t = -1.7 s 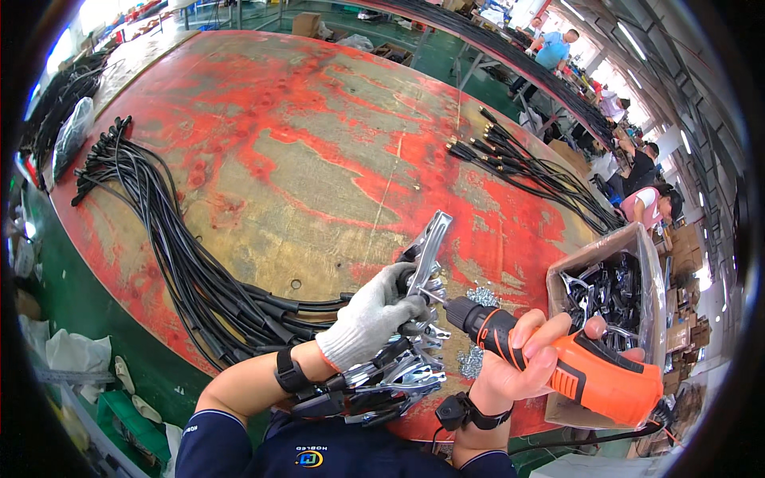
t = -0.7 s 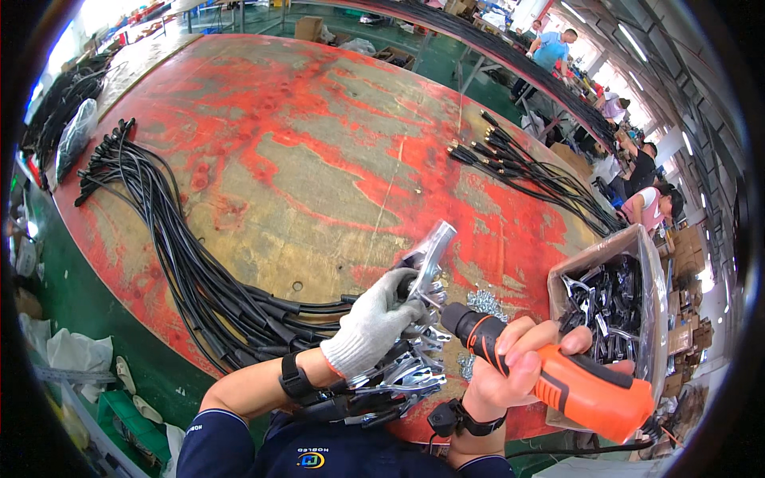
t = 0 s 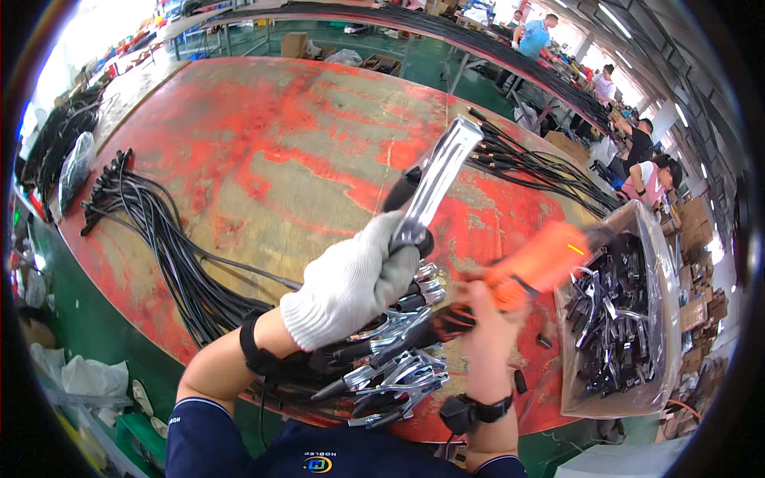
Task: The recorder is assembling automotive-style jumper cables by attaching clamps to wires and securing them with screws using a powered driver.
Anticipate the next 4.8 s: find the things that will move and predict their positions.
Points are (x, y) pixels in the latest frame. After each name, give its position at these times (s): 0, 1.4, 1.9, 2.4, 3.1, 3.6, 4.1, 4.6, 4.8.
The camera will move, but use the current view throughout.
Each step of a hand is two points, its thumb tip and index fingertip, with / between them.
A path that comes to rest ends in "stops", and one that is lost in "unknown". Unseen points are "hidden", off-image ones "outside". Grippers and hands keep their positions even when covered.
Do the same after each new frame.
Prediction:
orange and black corded power driver: (520, 275) (549, 314) (538, 317) (531, 315) (523, 326) (540, 357) (563, 357) (500, 291) (495, 279)
metal clamp on black cable: (433, 185) (364, 163) stops
metal clamp on black cable: hidden (391, 264) (391, 264) (391, 235) (447, 273) (455, 327) (473, 299) (442, 245) (440, 241)
left hand: (409, 254)/(403, 237) (366, 294)/(372, 277) (359, 283)/(361, 287) (361, 264)/(366, 270) (403, 281)/(399, 284) (436, 353)/(441, 334) (436, 333)/(451, 320) (411, 305)/(409, 281) (411, 305)/(401, 249)
right hand: (471, 284)/(482, 274) (523, 314)/(529, 302) (514, 313)/(527, 301) (504, 314)/(529, 290) (483, 344)/(497, 303) (496, 361)/(516, 332) (523, 354)/(566, 321) (452, 296)/(487, 260) (439, 283)/(474, 249)

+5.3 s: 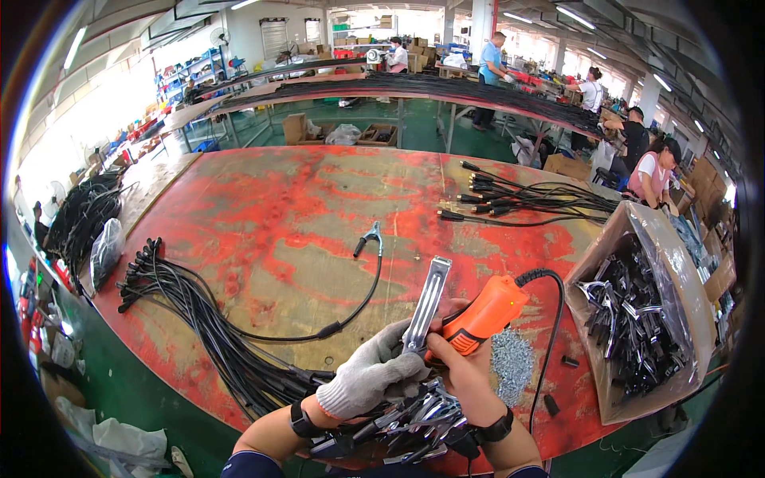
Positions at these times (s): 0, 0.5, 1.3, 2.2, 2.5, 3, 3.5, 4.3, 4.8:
orange and black corded power driver: (478, 319) (574, 375) (548, 379) (553, 357) (451, 325) (567, 353) (595, 381) (596, 386) (597, 390)
metal clamp on black cable: (427, 305) (427, 296) (428, 297) (444, 259) (420, 324) (356, 210) (375, 240) stops
left hand: (418, 359)/(425, 326) (428, 339)/(429, 317) (431, 338)/(429, 315) (418, 317)/(417, 289) (404, 353)/(405, 317) (369, 242)/(359, 219) (363, 333)/(363, 319) (369, 340)/(366, 329) (366, 349)/(363, 337)
right hand: (431, 336)/(454, 304) (575, 393)/(647, 348) (522, 390)/(620, 354) (456, 371)/(463, 353) (408, 343)/(423, 315) (534, 357)/(553, 341) (586, 376)/(599, 354) (590, 378)/(604, 360) (587, 384)/(594, 374)

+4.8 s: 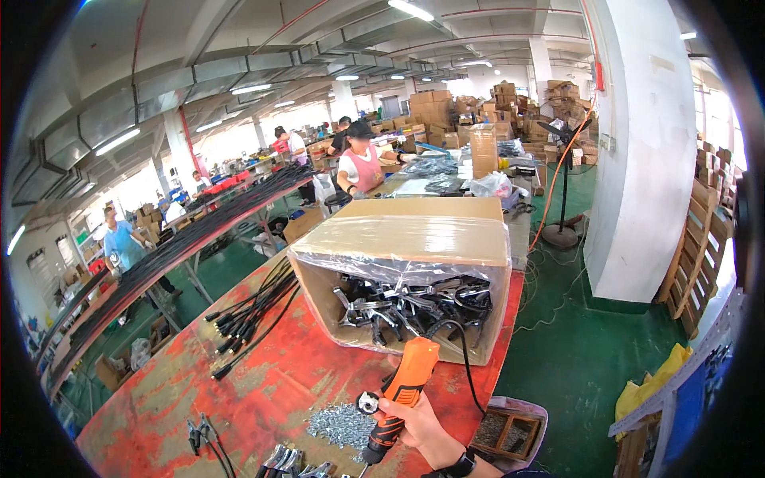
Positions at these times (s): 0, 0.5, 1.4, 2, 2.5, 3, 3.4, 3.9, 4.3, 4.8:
orange and black corded power driver: (403, 391) (407, 391) (396, 397) (400, 401) (399, 399) (374, 407) (380, 403) (362, 418) (254, 438) (249, 441)
metal clamp on black cable: hidden hidden hidden (270, 463) (281, 459) (260, 454) (252, 449) (215, 456) (175, 477) (181, 468)
left hand: outside outside outside outside outside outside/(268, 469) (259, 467)/(257, 462) outside outside outside/(210, 477)
right hand: (381, 402)/(386, 385) (384, 400)/(393, 368) (376, 408)/(382, 396) (390, 400)/(391, 365) (380, 415)/(387, 383) (352, 420)/(365, 381) (358, 420)/(368, 378) (342, 435)/(348, 413) (241, 457)/(241, 443) (235, 469)/(232, 434)

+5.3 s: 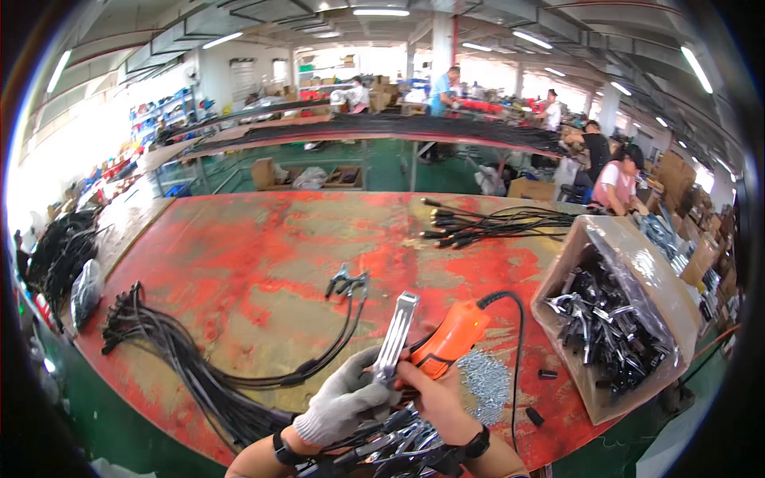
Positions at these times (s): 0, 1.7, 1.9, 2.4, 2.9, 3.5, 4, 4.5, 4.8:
orange and black corded power driver: (445, 344) (523, 395) (514, 397) (517, 391) (436, 351) (545, 372) (552, 381) stops
metal clamp on black cable: (396, 337) (405, 333) (404, 324) (382, 311) (399, 358) (344, 287) stops
left hand: (386, 391)/(388, 353) (405, 370)/(405, 350) (407, 364)/(405, 342) (384, 346)/(384, 339) (398, 390)/(395, 366) (358, 314)/(356, 291) (361, 399)/(355, 392) (370, 387)/(372, 377) (351, 380)/(355, 363)
right hand: (398, 367)/(418, 333) (491, 398)/(584, 359) (469, 397)/(559, 377) (465, 378)/(481, 357) (401, 375)/(413, 354) (540, 366)/(542, 356) (542, 377)/(555, 361) (539, 373)/(553, 362) (536, 374)/(550, 364)

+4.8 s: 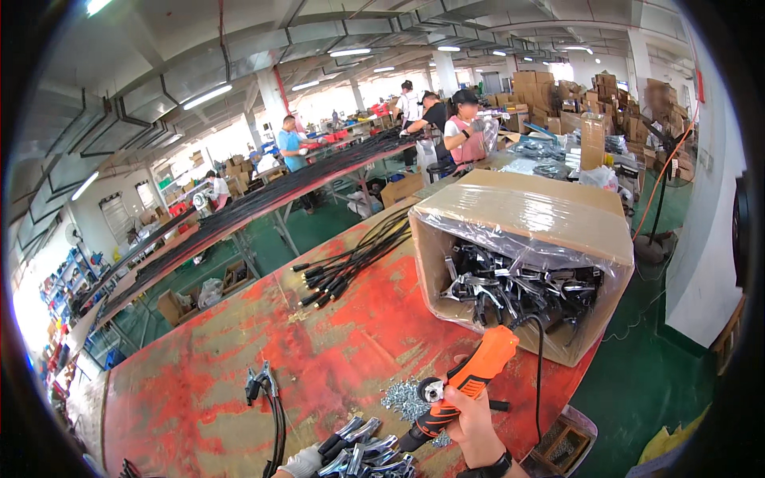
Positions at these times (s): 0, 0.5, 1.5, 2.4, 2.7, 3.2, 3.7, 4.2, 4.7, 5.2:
orange and black corded power driver: (466, 382) (476, 373) (468, 388) (365, 416) (363, 411) (373, 422) (435, 425) (412, 426) (412, 437) (446, 416)
metal clamp on black cable: (341, 435) (324, 424) (258, 394) (307, 419) (321, 413) (286, 421) (314, 403) (321, 404) (306, 399) (283, 393)
left hand: (316, 457)/(311, 441) (300, 454)/(293, 433) (271, 428)/(272, 435) (310, 470)/(301, 446) (322, 465)/(311, 435) (314, 461)/(299, 431) (325, 440)/(316, 419) (331, 442)/(320, 420) (326, 435)/(307, 416) (293, 428)/(287, 420)
right hand: (444, 391)/(457, 371) (452, 385)/(466, 358) (445, 390)/(448, 384) (335, 438)/(346, 408) (332, 436)/(341, 410) (347, 438)/(353, 411) (434, 430)/(482, 357) (412, 430)/(461, 362) (391, 446)/(469, 384) (401, 429)/(422, 391)

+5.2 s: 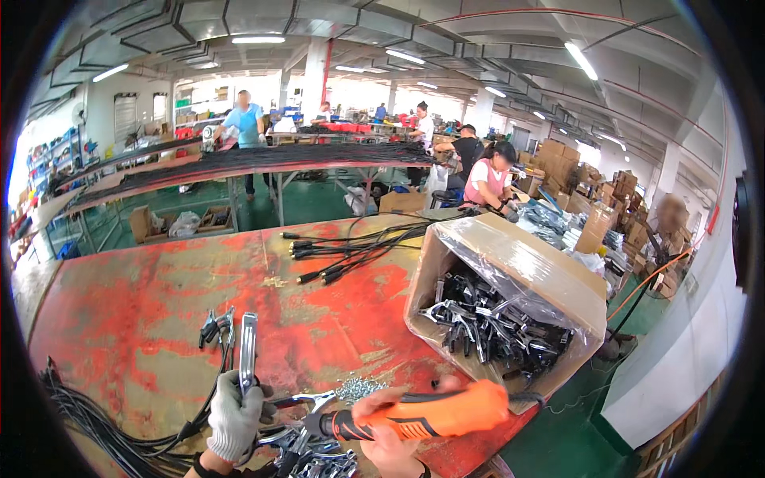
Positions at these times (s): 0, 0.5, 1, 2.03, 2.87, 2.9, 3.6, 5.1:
orange and black corded power driver: (418, 418) (340, 396) (445, 398) (429, 405) (325, 412) (324, 411) (354, 413) (349, 467)
metal clamp on black cable: (247, 353) (265, 374) (231, 328) stops
metal clamp on black cable: (308, 402) (308, 402) (308, 402) (223, 355) (257, 411) (260, 412) (238, 403) (267, 403)
left hand: (256, 391)/(250, 381) (255, 419)/(250, 399) (280, 424)/(280, 418) (230, 386)/(234, 380) (258, 454)/(259, 425) (259, 454)/(261, 425) (265, 448)/(265, 421) (282, 434)/(273, 409)
right hand: (372, 420)/(404, 389) (308, 413)/(311, 402) (440, 396)/(450, 366) (410, 411)/(440, 374) (288, 432)/(297, 411) (287, 432)/(297, 410) (314, 435)/(341, 385) outside/(405, 445)

